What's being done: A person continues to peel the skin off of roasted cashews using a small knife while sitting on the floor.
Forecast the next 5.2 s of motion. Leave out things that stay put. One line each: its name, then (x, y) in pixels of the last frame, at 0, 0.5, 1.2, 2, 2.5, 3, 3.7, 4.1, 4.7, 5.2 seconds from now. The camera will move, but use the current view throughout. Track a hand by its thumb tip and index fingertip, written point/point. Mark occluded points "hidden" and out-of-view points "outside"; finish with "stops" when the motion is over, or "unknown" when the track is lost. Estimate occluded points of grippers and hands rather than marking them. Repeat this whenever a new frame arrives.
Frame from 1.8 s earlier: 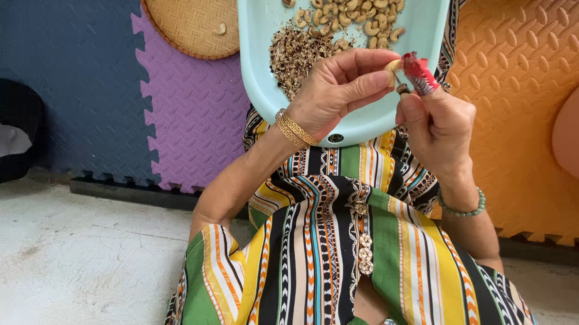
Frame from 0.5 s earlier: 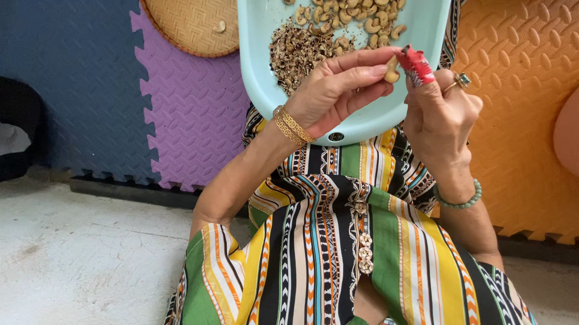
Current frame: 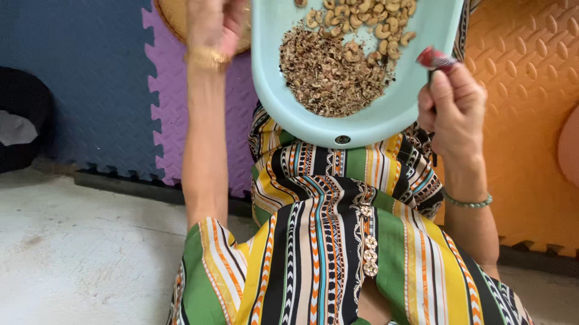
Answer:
small dark-handled knife: (432, 76) (409, 74) (414, 82) (409, 95) (412, 96) (415, 97) (421, 100) (414, 105) (409, 108) (407, 101)
cashew nut: hidden hidden (377, 40) (402, 74) (402, 80) (405, 81) (403, 77) (403, 77) (401, 82) (398, 84)
right hand: (434, 72)/(424, 61) (414, 76)/(411, 74) (420, 82)/(408, 69) (417, 102)/(409, 117) (422, 94)/(420, 75) (420, 105)/(418, 119) (430, 100)/(432, 63) (422, 108)/(415, 127) (414, 112)/(414, 129) (412, 112)/(414, 97)

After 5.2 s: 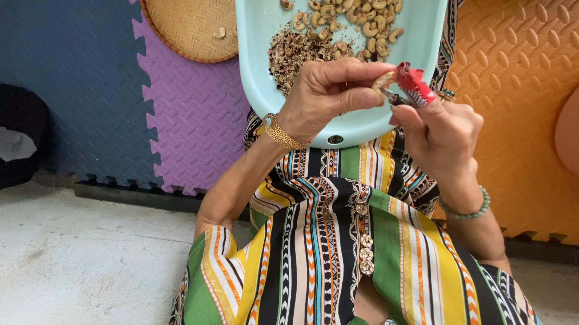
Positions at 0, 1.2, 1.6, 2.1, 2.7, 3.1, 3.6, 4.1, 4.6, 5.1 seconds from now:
small dark-handled knife: (395, 99) (410, 99) (420, 111) (405, 102) (408, 98) (401, 96) (403, 102) (411, 96) (420, 89) (422, 86)
cashew nut: (383, 83) (384, 80) (383, 79) (386, 80) (391, 76) (391, 77) (390, 76) (386, 74) (383, 69) (382, 74)
left hand: (379, 99)/(388, 67) (373, 93)/(389, 70) (369, 91)/(389, 64) (375, 91)/(391, 70) (381, 84)/(397, 67) (379, 85)/(394, 65) (390, 103)/(401, 56) (387, 100)/(392, 61) (382, 94)/(390, 52) (386, 99)/(388, 58)
right hand: (401, 110)/(402, 94) (423, 102)/(408, 67) (420, 113)/(407, 77) (415, 104)/(398, 75) (418, 102)/(400, 73) (412, 100)/(408, 69) (413, 112)/(406, 133) (412, 102)/(403, 85) (424, 89)/(418, 79) (401, 98)/(396, 81)

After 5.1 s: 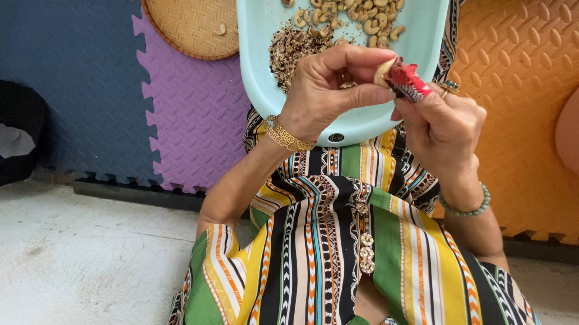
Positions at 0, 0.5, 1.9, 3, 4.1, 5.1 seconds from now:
small dark-handled knife: (423, 85) (425, 83) (406, 91) (418, 88) (408, 86) (417, 88)
left hand: (388, 98)/(390, 56) (384, 89)/(397, 50) (384, 90)/(401, 55) (373, 80)/(388, 47) (379, 73)/(394, 50) (373, 82)/(376, 51)
right hand: (403, 97)/(398, 80) (429, 84)/(420, 87) (413, 100)/(412, 111) (422, 92)/(416, 87) (413, 88)/(402, 73) (421, 90)/(403, 81)

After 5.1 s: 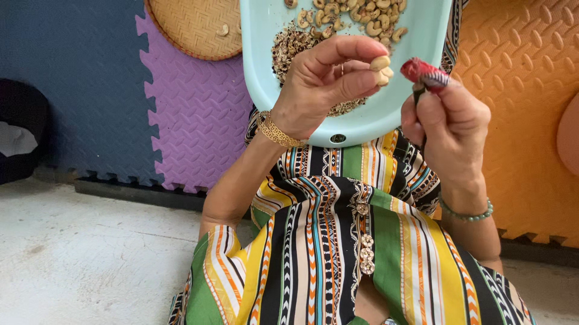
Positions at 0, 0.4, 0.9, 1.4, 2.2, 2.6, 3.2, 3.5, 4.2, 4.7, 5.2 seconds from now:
small dark-handled knife: (418, 89) (398, 91) (411, 92) (402, 86) (417, 79) (408, 83) (407, 76) (423, 68) (399, 86) (394, 85) (390, 87)
cashew nut: (382, 70) (384, 70) (382, 64) (391, 62) (392, 65) (392, 67) (389, 67) (392, 63) (382, 59) (391, 53) (383, 61)
left hand: (375, 83)/(378, 52) (377, 81)/(379, 57) (371, 72)/(383, 45) (385, 86)/(397, 44) (391, 86)/(397, 47) (390, 89)/(393, 52) (389, 89)/(386, 53) (389, 87)/(395, 42) (374, 69)/(379, 46) (381, 78)/(383, 62) (379, 84)/(373, 59)
right hand: (423, 91)/(405, 82) (405, 100)/(392, 113) (415, 91)/(405, 72) (412, 96)/(403, 113) (421, 83)/(417, 49) (415, 91)/(405, 97) (415, 82)/(408, 110) (427, 74)/(410, 52) (405, 91)/(397, 65) (403, 94)/(393, 108) (396, 94)/(386, 71)

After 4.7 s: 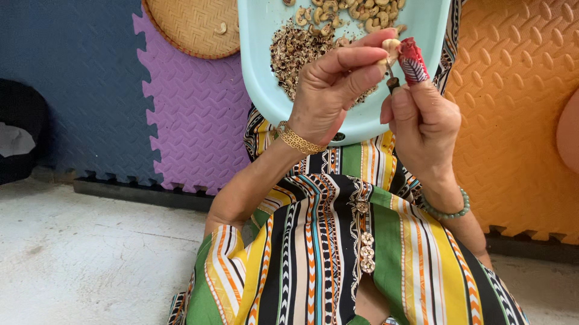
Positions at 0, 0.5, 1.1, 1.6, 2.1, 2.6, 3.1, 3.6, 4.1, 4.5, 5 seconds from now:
small dark-handled knife: (393, 83) (389, 85) (391, 89) (398, 76) (395, 82) (408, 87) (405, 79) (408, 84) (422, 70) (403, 71) (405, 69)
cashew nut: (390, 51) (381, 58) (384, 59) (386, 49) (380, 54) (376, 55) (381, 61) (383, 61) hidden hidden hidden
left hand: (380, 75)/(381, 59) (377, 81)/(372, 56) (380, 84)/(374, 49) (376, 67)/(374, 39) (365, 55)/(381, 36) (366, 65)/(379, 34) (366, 74)/(384, 44) (368, 76)/(385, 44) outside outside (329, 2)/(346, 3)
right hand: (402, 91)/(392, 106) (395, 91)/(385, 69) (397, 94)/(388, 66) (403, 83)/(398, 59) (404, 85)/(404, 53) (417, 85)/(398, 71) (413, 82)/(403, 51) (415, 86)/(402, 67) (425, 68)/(410, 63) (408, 70)/(394, 63) (410, 66)/(396, 58)

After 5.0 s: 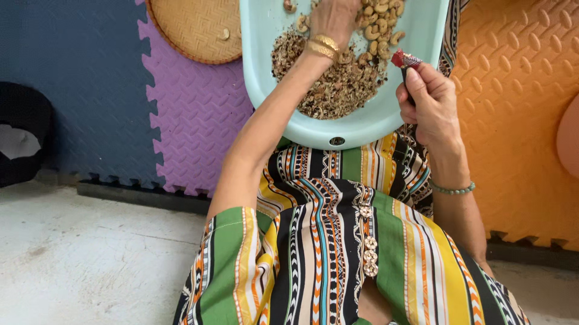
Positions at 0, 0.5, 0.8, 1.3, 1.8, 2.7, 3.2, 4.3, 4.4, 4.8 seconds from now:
cashew nut: hidden (365, 17) (379, 47) (389, 55) (393, 56) (393, 50) (395, 51) (390, 53) (388, 53) (386, 51)
left hand: (330, 7)/(346, 8) (365, 24)/(366, 11) (369, 56)/(377, 34) (379, 59)/(389, 37) (383, 61)/(394, 39) (387, 68)/(401, 28) (383, 64)/(401, 28) (384, 65)/(401, 33) (384, 66)/(401, 33) (381, 60)/(398, 37)
right hand: (409, 70)/(396, 63) (409, 70)/(397, 61) (400, 84)/(396, 88) (405, 86)/(393, 102) (410, 82)/(398, 77) (410, 87)/(400, 77) (414, 86)/(404, 108) (410, 79)/(406, 57) (411, 77)/(405, 59) (408, 79)/(399, 100)

